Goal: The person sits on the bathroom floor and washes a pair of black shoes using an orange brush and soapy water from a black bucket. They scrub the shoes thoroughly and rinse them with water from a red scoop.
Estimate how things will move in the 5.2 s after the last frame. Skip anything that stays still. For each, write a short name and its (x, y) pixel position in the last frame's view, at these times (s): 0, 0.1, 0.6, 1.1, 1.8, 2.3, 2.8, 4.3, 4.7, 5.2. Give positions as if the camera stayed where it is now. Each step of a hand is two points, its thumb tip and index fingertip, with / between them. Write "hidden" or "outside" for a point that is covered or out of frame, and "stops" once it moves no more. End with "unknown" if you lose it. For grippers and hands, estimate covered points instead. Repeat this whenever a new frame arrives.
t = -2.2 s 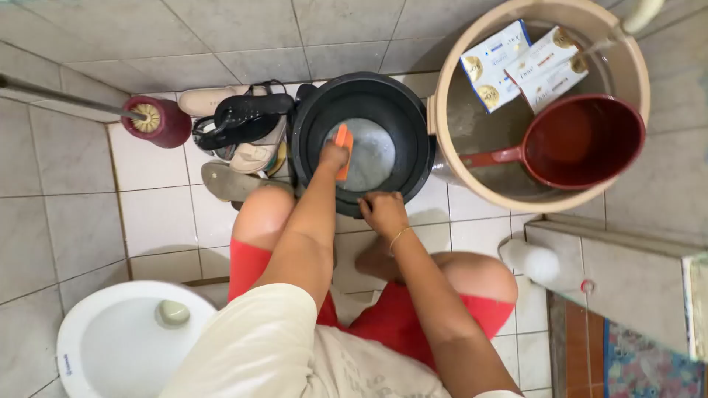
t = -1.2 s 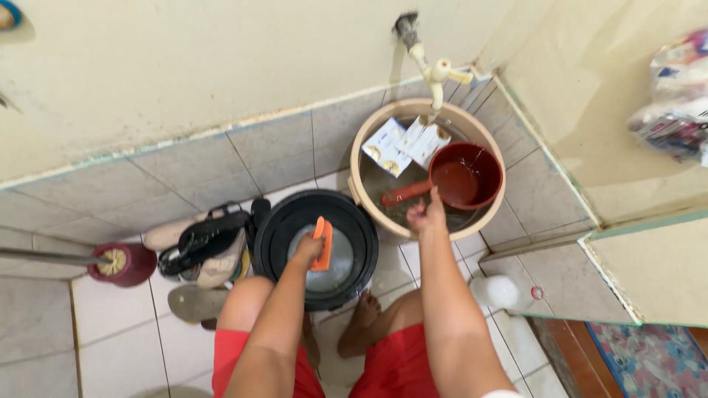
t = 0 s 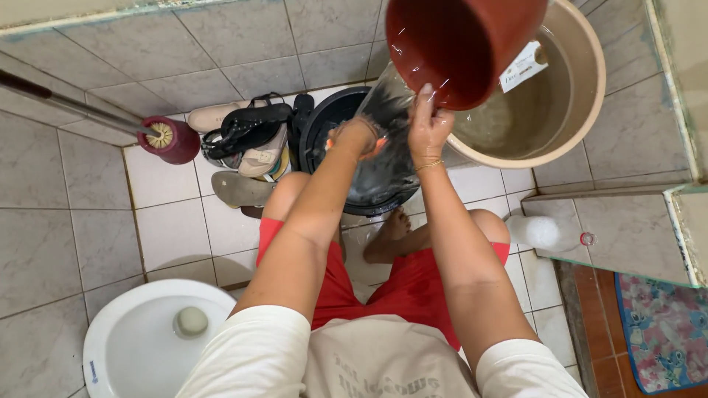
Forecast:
orange scrub brush: (374, 144) (370, 141) (356, 152) (361, 142) (292, 135) (278, 119) (286, 106) (250, 114) (250, 116) (352, 122)
red water scoop: (459, 44) (446, 47) (520, 62) (489, 51) stops
black strappy sandal: (243, 133) (243, 133) (243, 133) (243, 133) (243, 133) (255, 119) (265, 119) (363, 188) stops
black strappy sandal: (263, 113) (263, 113) (263, 113) (263, 113) (263, 113) (263, 113) (263, 113) (277, 104) (280, 102) (336, 103)
left hand: (373, 143)/(364, 147) (368, 146)/(360, 151) (368, 141)/(359, 143) (355, 142)/(354, 147) (304, 150)/(298, 138) (286, 141)/(268, 130) (298, 130)/(275, 110) (253, 102)/(255, 108) (263, 120)/(258, 115) (356, 141)/(351, 124)
right hand: (426, 87)/(416, 107) (418, 87)/(411, 106) (470, 91)/(448, 98) (391, 133)/(391, 137) (362, 142)/(358, 146) (360, 153)/(357, 155) (358, 141)/(354, 144) (363, 146)/(359, 146) (371, 134)/(365, 135) (418, 142)/(414, 136)

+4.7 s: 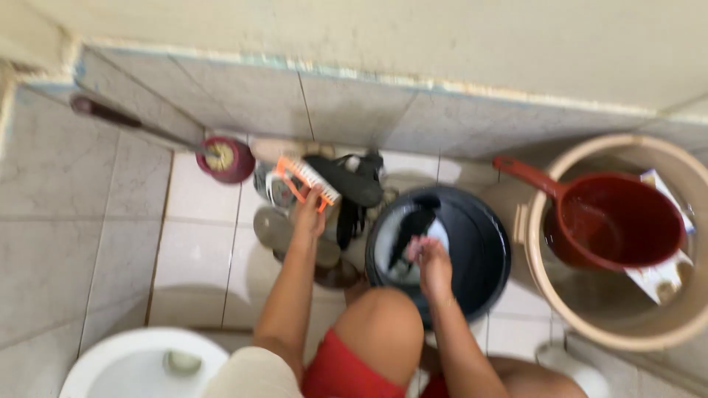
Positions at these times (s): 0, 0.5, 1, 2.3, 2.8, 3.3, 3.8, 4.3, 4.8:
orange scrub brush: (308, 182) (417, 238) (413, 231) (407, 245) (454, 269) (443, 254) (477, 281) (470, 260) (452, 245)
black strappy sandal: (344, 180) (408, 215) (418, 259) (409, 279) (434, 296) (460, 283) (474, 305) (474, 285) (472, 278)
left hand: (319, 190)/(316, 182) (416, 263)/(414, 237) (414, 242)/(403, 225) (414, 257)/(403, 235) (461, 284)/(452, 247) (461, 258)/(437, 236) (487, 289)/(475, 253) (486, 273)/(468, 230) (470, 254)/(444, 220)
right hand: (427, 243)/(420, 242) (476, 269)/(473, 261) (440, 277)/(434, 273) (429, 245)/(414, 245) (468, 268)/(443, 258) (488, 291)/(462, 271) (500, 285)/(472, 266) (506, 284)/(483, 264) (509, 291)/(484, 270)

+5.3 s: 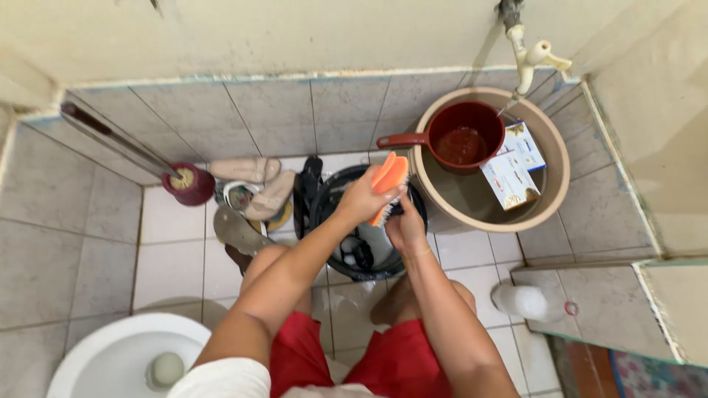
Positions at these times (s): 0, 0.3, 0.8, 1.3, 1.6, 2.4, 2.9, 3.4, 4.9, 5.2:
orange scrub brush: (388, 185) (387, 179) (347, 172) (359, 194) (373, 207) (370, 201) (376, 198) (373, 193) (383, 184) (329, 193)
black strappy sandal: (395, 205) (391, 202) (379, 189) (387, 205) (394, 202) (398, 185) (402, 176) (401, 171) (409, 170) (392, 178)
left hand: (399, 190)/(383, 167) (396, 187)/(379, 161) (360, 165)/(352, 159) (370, 202)/(367, 184) (381, 214)/(374, 198) (379, 213)/(363, 191) (387, 218)/(370, 188) (386, 208)/(365, 184) (391, 185)/(369, 165) (337, 182)/(330, 177)
right hand: (400, 188)/(384, 180) (393, 186)/(378, 178) (412, 179)/(392, 173) (430, 176)/(407, 169) (430, 174)/(402, 167) (403, 184)/(403, 173) (409, 180)/(413, 170) (402, 177)/(406, 165) (405, 182)/(388, 174) (406, 178)/(389, 172)

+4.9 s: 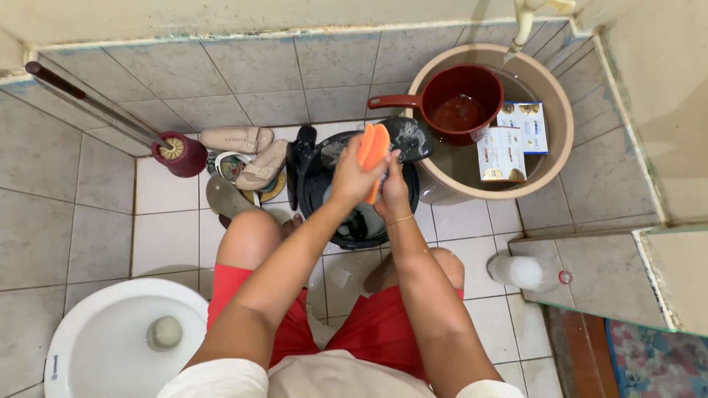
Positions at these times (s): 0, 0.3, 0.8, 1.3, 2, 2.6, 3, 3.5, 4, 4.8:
orange scrub brush: (373, 155) (320, 166) (362, 155) (382, 161) (390, 188) (350, 130) (332, 135) (343, 166) (334, 182) (342, 174)
black strappy sandal: (400, 140) (381, 149) (375, 151) (387, 131) (384, 140) (368, 165) (366, 156) (363, 148) (355, 170) (353, 203)
left hand: (381, 156)/(359, 135) (327, 153)/(321, 149) (367, 160)/(349, 134) (390, 174)/(368, 138) (395, 188)/(381, 149) (370, 137)/(356, 119) (345, 128)/(324, 117) (356, 148)/(347, 149) (348, 166)/(344, 169) (350, 191)/(338, 176)
right hand: (395, 152)/(379, 145) (396, 148)/(379, 142) (389, 158)/(369, 157) (394, 157)/(371, 150) (415, 157)/(374, 148) (394, 160)/(364, 160) (383, 158)/(365, 157) (355, 177)/(370, 157) (360, 184)/(359, 172) (423, 108)/(409, 113)

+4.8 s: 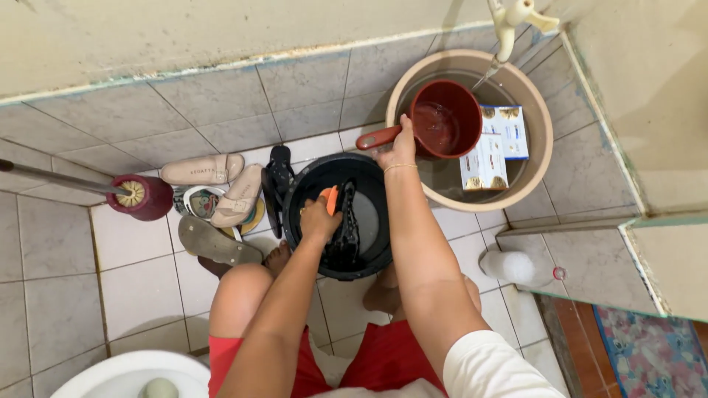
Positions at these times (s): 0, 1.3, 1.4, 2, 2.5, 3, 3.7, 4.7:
orange scrub brush: (330, 200) (313, 232) stops
red water scoop: (442, 119) (396, 134) (395, 133) (395, 138) (402, 130) (281, 243) (447, 129) (274, 239)
left hand: (341, 215)/(325, 200) (361, 188)/(364, 202) (365, 191)/(364, 201) (365, 183)/(378, 187) (360, 186)/(361, 199) (353, 192)/(366, 200) (365, 209)/(372, 209) (356, 202)/(366, 204)
right hand: (403, 120)/(389, 126) (373, 187)/(369, 192) (370, 191)/(368, 192) (367, 198)/(367, 187) (369, 193)/(370, 180) (340, 331)/(327, 292) (421, 186)/(426, 178) (356, 341)/(334, 293)

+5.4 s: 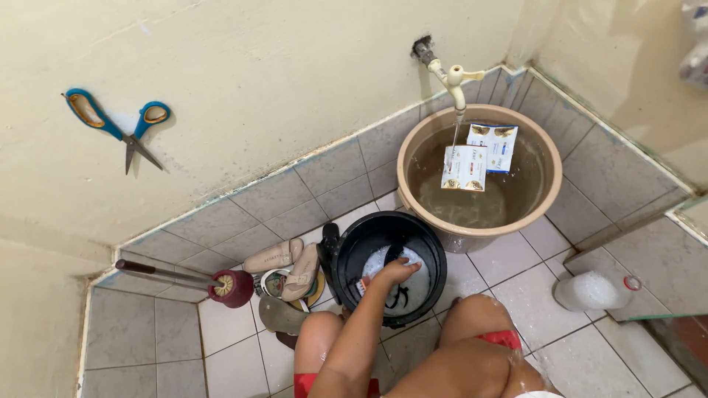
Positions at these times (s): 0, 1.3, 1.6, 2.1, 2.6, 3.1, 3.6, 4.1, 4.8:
orange scrub brush: (363, 286) hidden hidden hidden (373, 266) (346, 222) (353, 230) (302, 212) (341, 217)
black strappy sandal: (395, 276) (395, 276) (395, 276) (397, 294) (390, 285) (378, 248) (393, 267) (374, 257) (362, 261)
left hand: (420, 265)/(408, 260) (368, 285)/(360, 282) (379, 302)/(375, 299) (375, 289)/(365, 282) (381, 283)/(367, 264) (366, 223)/(342, 216) (380, 234)/(358, 216) (316, 204)/(301, 197) (360, 233)/(349, 222)
right hand: (327, 354)/(310, 327) (411, 271)/(413, 275) (386, 271)/(407, 273) (395, 280)/(402, 277) (375, 272)/(384, 266) (382, 211)/(365, 227) (389, 212)/(361, 228) (380, 224)/(351, 238) (369, 228)/(364, 225)

